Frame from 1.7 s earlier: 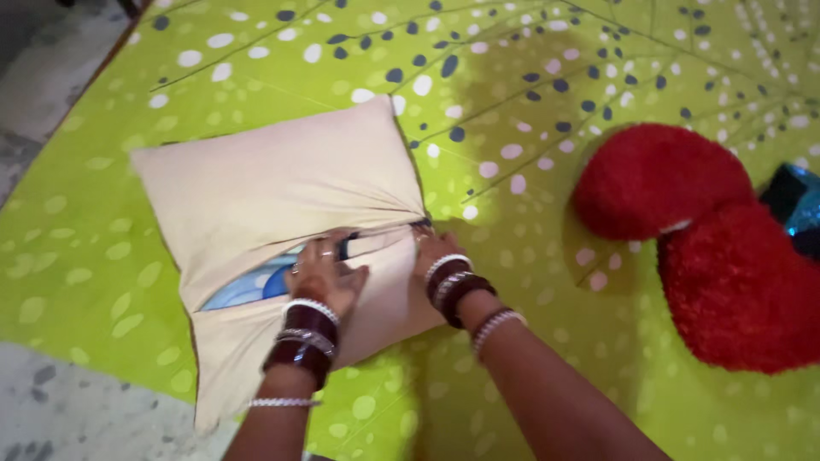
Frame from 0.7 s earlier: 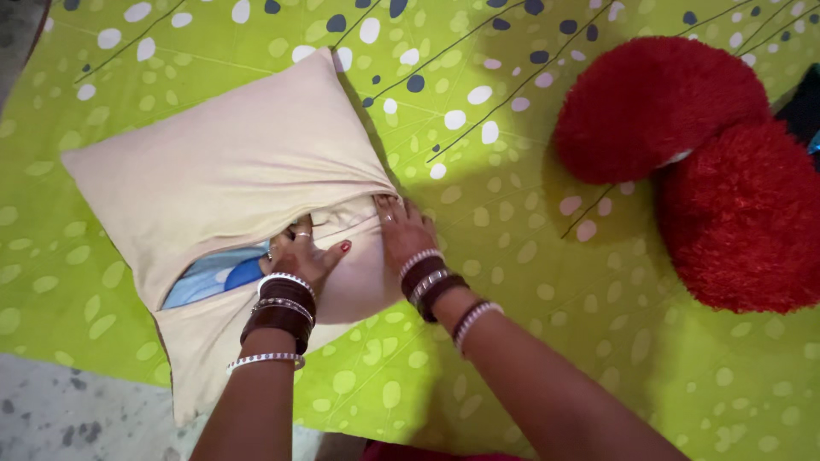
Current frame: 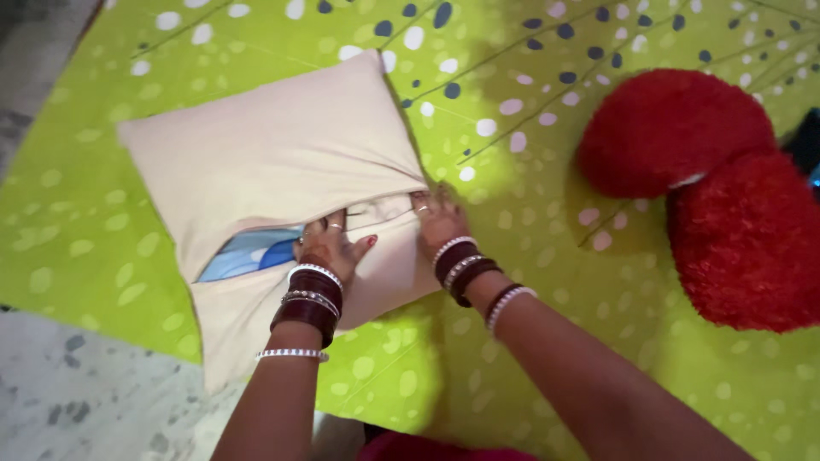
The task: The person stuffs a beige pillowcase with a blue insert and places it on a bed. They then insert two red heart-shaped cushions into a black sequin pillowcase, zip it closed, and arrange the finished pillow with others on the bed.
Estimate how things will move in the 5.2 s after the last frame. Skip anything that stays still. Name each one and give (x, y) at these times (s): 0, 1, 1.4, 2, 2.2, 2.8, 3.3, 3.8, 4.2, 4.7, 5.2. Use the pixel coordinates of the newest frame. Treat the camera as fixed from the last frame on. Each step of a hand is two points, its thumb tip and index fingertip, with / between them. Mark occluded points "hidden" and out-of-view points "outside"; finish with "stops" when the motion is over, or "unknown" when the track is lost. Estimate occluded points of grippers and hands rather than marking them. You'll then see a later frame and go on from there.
beige and brown pillow: (284, 215) (300, 226) (298, 243) (285, 251) (252, 238) (242, 233) (288, 278) (311, 281) (304, 316) (301, 327) (296, 321)
left hand: (374, 242)/(342, 202) (226, 298)/(223, 298) (222, 328)/(216, 317) (206, 322)/(208, 314) (121, 284)/(126, 274) (63, 350)/(80, 274) (106, 275)/(136, 274) (217, 288)/(186, 269) (197, 307)/(162, 286) (194, 327)/(174, 320) (186, 341)/(177, 339)
right hand: (427, 222)/(416, 192) (223, 316)/(211, 305) (212, 308)/(220, 298) (228, 294)/(225, 276) (284, 289)/(291, 264) (256, 46)/(233, 80) (270, 223)/(257, 228) (240, 258)/(226, 249) (181, 298)/(183, 288) (183, 325)/(182, 311) (196, 326)/(201, 318)

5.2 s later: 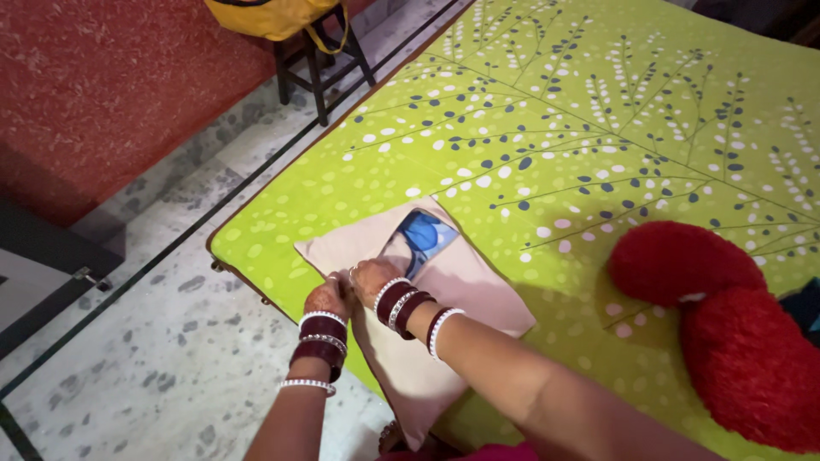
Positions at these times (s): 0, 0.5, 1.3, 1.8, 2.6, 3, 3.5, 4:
beige and brown pillow: (413, 301) (409, 300) (396, 303) (404, 314) (410, 304) (408, 298) (422, 271) (439, 231)
left hand: (351, 287)/(343, 285) (338, 306)/(332, 303) (361, 302)/(355, 289) (371, 291)/(380, 289) (412, 261)/(407, 247) (423, 264)/(421, 260) (396, 218)/(393, 223) (386, 299)/(382, 298)
right hand: (357, 282)/(359, 279) (375, 278)/(375, 277) (390, 270)/(394, 273) (418, 259)/(424, 257) (426, 262)/(429, 259) (447, 257)/(450, 258) (450, 236)/(460, 209) (446, 266)/(430, 261)

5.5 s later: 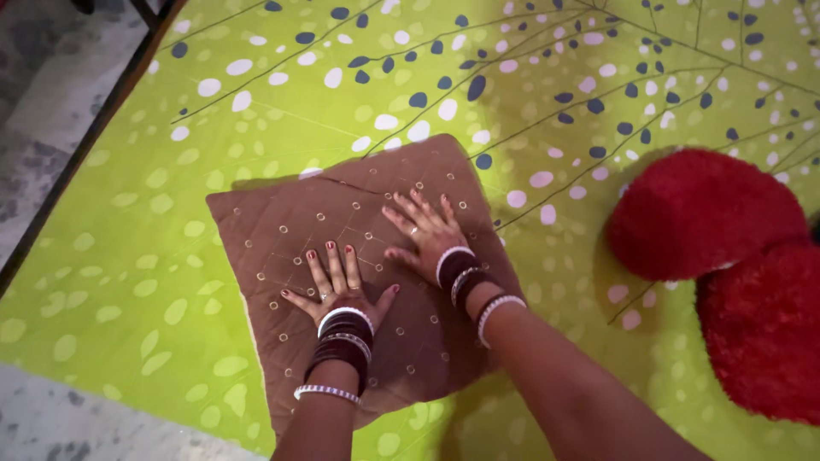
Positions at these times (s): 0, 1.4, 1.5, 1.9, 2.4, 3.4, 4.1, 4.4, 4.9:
beige and brown pillow: (365, 282) (473, 272) (491, 308) (511, 336) (609, 369) outside outside outside outside
left hand: (396, 291)/(346, 245) (337, 260)/(270, 242) (372, 243)/(269, 183) (475, 312)/(458, 214) (652, 397)/(650, 232) outside outside outside outside
right hand: (389, 251)/(387, 207) (549, 275)/(551, 181) (580, 307)/(576, 219) (652, 362)/(661, 291) outside outside outside outside outside

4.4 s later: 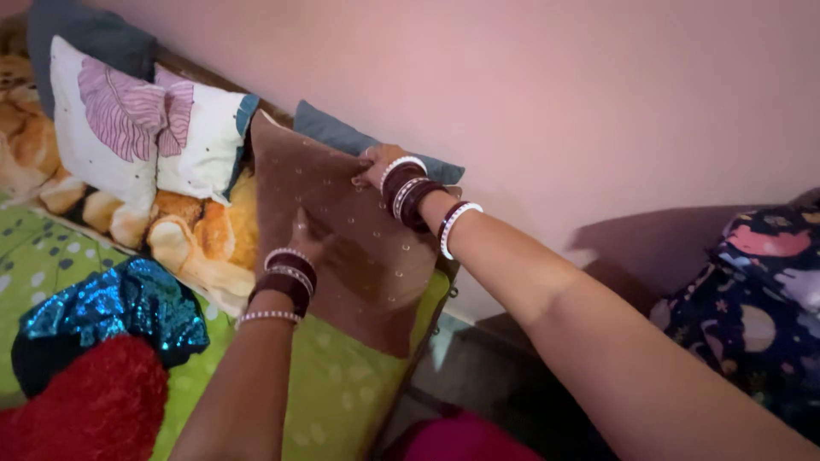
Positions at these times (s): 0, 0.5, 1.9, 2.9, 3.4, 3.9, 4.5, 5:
beige and brown pillow: (346, 233) (335, 237) (351, 252) (351, 252) (351, 252) (351, 252) hidden hidden
black and blue sequin pillowcase: (109, 314) (109, 314) (109, 314) (127, 322) outside outside hidden hidden
left hand: (336, 238)/(301, 208) (341, 205)/(295, 171) outside/(48, 460) (97, 400)/(88, 393) outside outside unknown
right hand: (356, 182)/(361, 167) (342, 190)/(310, 154) (159, 370)/(169, 365) (109, 353)/(119, 346) outside outside outside unknown

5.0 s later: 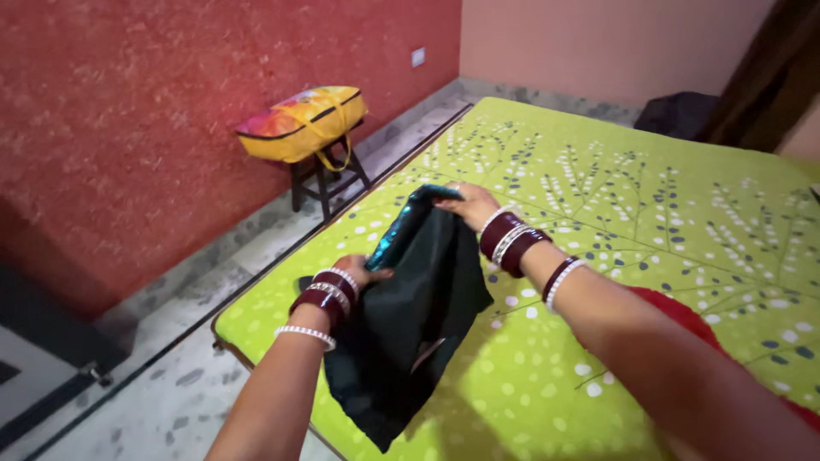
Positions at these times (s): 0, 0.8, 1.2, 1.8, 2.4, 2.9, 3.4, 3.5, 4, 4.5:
black and blue sequin pillowcase: (407, 314) (482, 287) (484, 346) (444, 318) (439, 296) (441, 310) stops
red heart-shaped cushion: (647, 307) (647, 307) (647, 307) (647, 307) (647, 307) (663, 318) (617, 336) (575, 341) (567, 359) (551, 362)
left hand: (391, 270)/(371, 257) (362, 276)/(362, 259) (366, 302)/(385, 295) (367, 287)/(359, 285) (426, 344)/(410, 316) (464, 365)/(441, 342) (516, 338)/(503, 346) (516, 327)/(510, 339) (537, 363)/(501, 348) (505, 373)/(494, 373)
right hand: (440, 208)/(441, 202) (527, 188)/(538, 192) (547, 249)/(543, 254) (492, 255)/(502, 256) (477, 335)/(476, 311) (621, 350)/(613, 318) (589, 349)/(587, 350) (558, 363)/(556, 361) (602, 348)/(615, 347) (574, 372)/(568, 363)

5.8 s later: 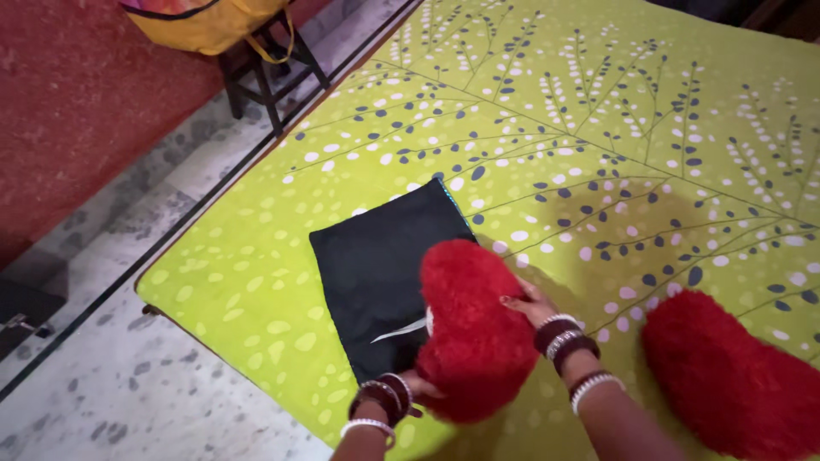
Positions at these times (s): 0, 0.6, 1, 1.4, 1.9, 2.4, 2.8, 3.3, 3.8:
black and blue sequin pillowcase: (391, 275) (391, 275) (391, 275) (391, 275) (391, 275) (391, 275) (391, 275) (396, 246) (402, 239)
red heart-shaped cushion: (474, 330) (463, 313) (448, 288) (483, 304) (491, 275) (440, 312) (448, 317) (493, 353) (450, 333)
left hand: (442, 393)/(434, 369) (449, 343)/(427, 339) (467, 300)/(432, 296) (472, 306)/(459, 302) (454, 313)/(455, 312) (414, 314)/(413, 317) (407, 320)/(411, 317) (379, 299)/(378, 296) (386, 285)/(381, 284)
right hand: (502, 302)/(506, 278) (479, 328)/(516, 303) (488, 309)/(478, 300) (544, 300)/(511, 319) (501, 301)/(515, 274) (447, 359)/(441, 331) (481, 325)/(473, 325) (527, 366)/(515, 354) (474, 343)/(462, 336)

